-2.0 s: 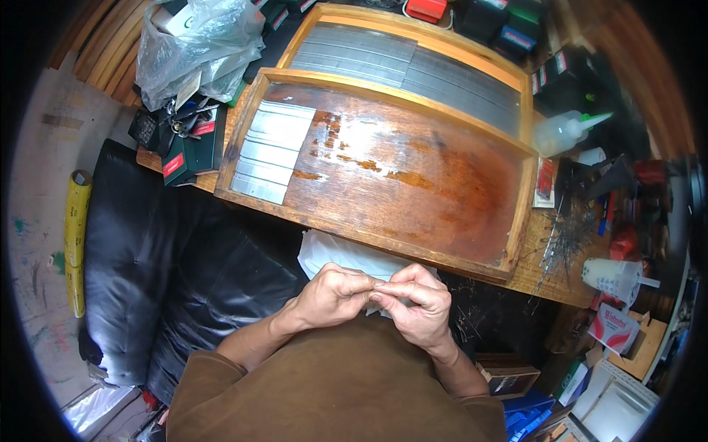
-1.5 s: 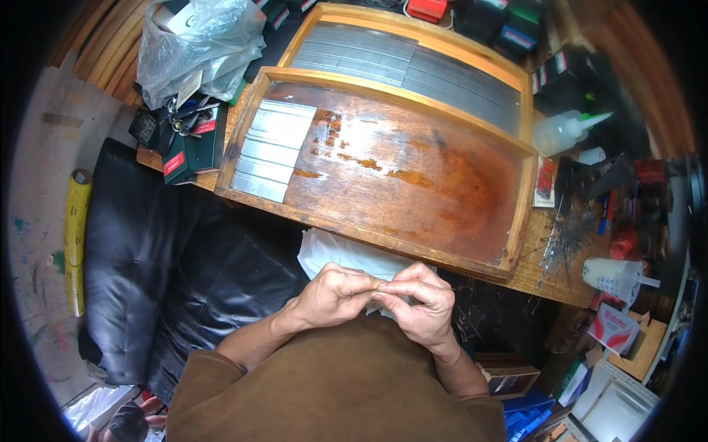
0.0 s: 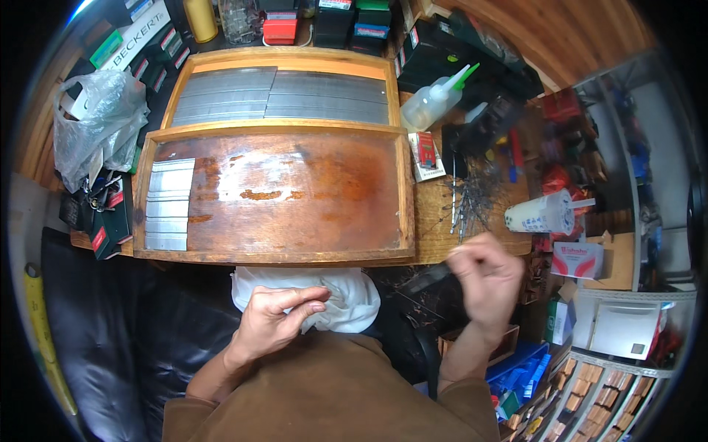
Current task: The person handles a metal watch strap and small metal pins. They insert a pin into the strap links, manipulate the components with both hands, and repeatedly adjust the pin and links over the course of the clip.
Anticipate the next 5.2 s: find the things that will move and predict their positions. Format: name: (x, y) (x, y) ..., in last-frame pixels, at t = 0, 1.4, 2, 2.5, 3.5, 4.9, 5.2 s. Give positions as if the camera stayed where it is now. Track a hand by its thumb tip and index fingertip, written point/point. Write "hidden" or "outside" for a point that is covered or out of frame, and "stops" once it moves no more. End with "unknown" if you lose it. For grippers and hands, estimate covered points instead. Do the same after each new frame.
grey metal strip of aligned pins: (427, 277) (309, 317) (298, 323) stops
left hand: (321, 305)/(326, 290) (317, 303)/(322, 307) (291, 313)/(299, 303) (290, 314)/(295, 306) (294, 311)/(298, 303) stops
right hand: (458, 249)/(458, 249) (310, 294)/(306, 292) (287, 316)/(287, 303) (286, 315)/(283, 304) (290, 311)/(287, 299) (290, 315)/(290, 305) (291, 314)/(292, 305)

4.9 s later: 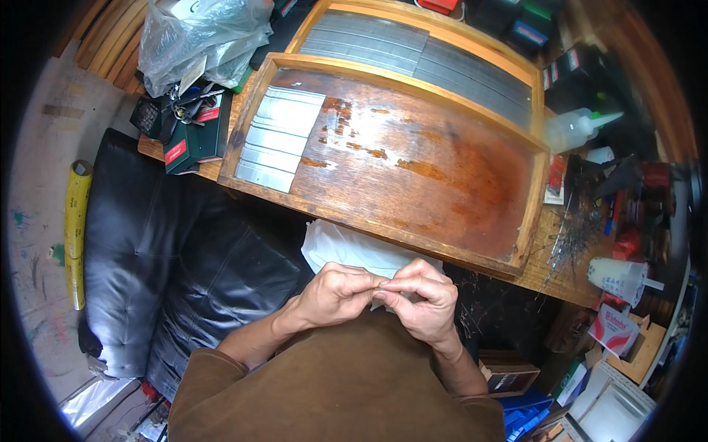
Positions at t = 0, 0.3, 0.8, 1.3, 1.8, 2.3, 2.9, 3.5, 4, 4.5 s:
grey metal strip of aligned pins: (383, 299) (383, 299) (384, 298) (385, 301) (418, 300) (545, 294) (400, 310) (402, 292) (397, 289) (393, 292)
left hand: (375, 291)/(391, 283) (375, 291)/(391, 282) (382, 293)/(394, 280) (382, 293)/(392, 283) (384, 289)/(394, 275) (395, 288)/(403, 279) (413, 299)/(416, 300) (411, 279)/(412, 279) (412, 274)/(410, 277) (410, 274)/(405, 281)
right hand: (377, 294)/(383, 284) (378, 292)/(384, 285) (383, 289)/(389, 284) (383, 289)/(385, 282) (429, 290)/(433, 289) (584, 284)/(582, 282) (410, 274)/(405, 272) (387, 343)/(385, 332) (373, 331)/(374, 323) (412, 266)/(406, 263)

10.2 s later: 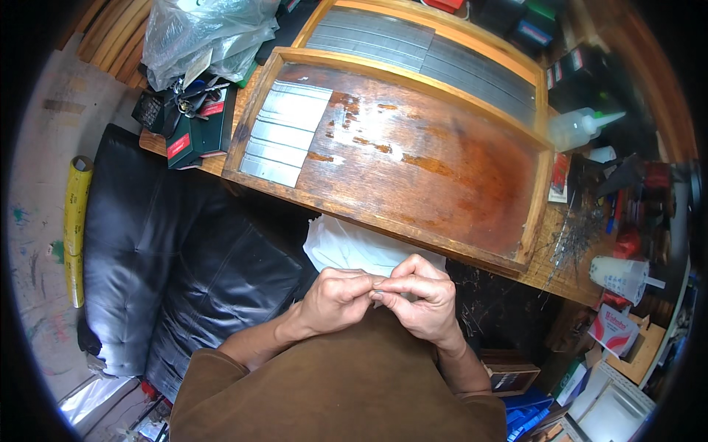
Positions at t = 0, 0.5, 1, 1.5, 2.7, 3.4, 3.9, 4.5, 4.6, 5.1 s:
grey metal strip of aligned pins: (385, 298) (385, 299) (385, 299) (388, 300) (569, 277) (418, 306) (398, 289) (391, 303) (391, 304) (400, 303)
left hand: (377, 293)/(390, 283) (377, 292)/(391, 282) (377, 292)/(390, 282) (384, 295)/(396, 283) (396, 290)/(402, 279) (406, 303)/(410, 299) (414, 273)/(412, 277) (387, 292)/(396, 283) (384, 290)/(393, 282) (386, 294)/(401, 285)
right hand: (375, 296)/(377, 284) (375, 296)/(381, 288) (376, 296)/(382, 288) (383, 295)/(387, 288) (600, 271)/(599, 267) (403, 289)/(405, 282) (412, 261)/(405, 259) (384, 294)/(387, 284) (383, 295)/(383, 282) (392, 299)/(390, 288)

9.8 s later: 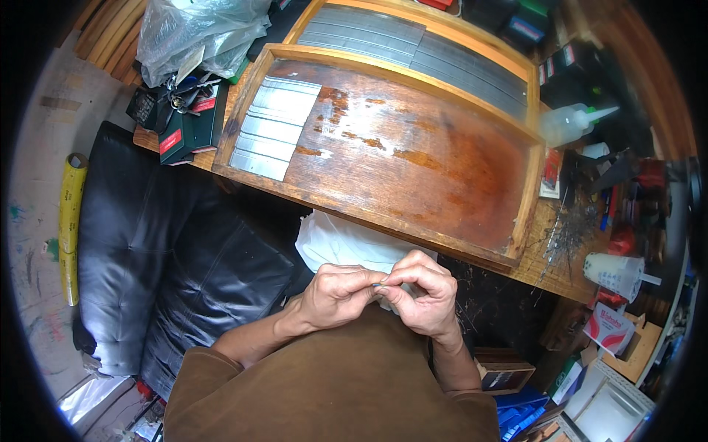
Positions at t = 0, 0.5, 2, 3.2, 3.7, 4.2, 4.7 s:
grey metal strip of aligned pins: (388, 296) (387, 297) (412, 299) (406, 307) (387, 313) (380, 287) (380, 297)
left hand: (376, 289)/(389, 278) (379, 288)/(392, 277) (400, 295)/(408, 285) (403, 289)/(423, 281) (400, 310)/(405, 310) (390, 276)/(391, 281) (368, 287)/(382, 280)
right hand: (379, 288)/(387, 282) (382, 286)/(389, 281) (406, 286)/(410, 283) (404, 299)/(408, 292) (398, 285)/(401, 279) (387, 267)/(385, 260) (369, 290)/(373, 280)

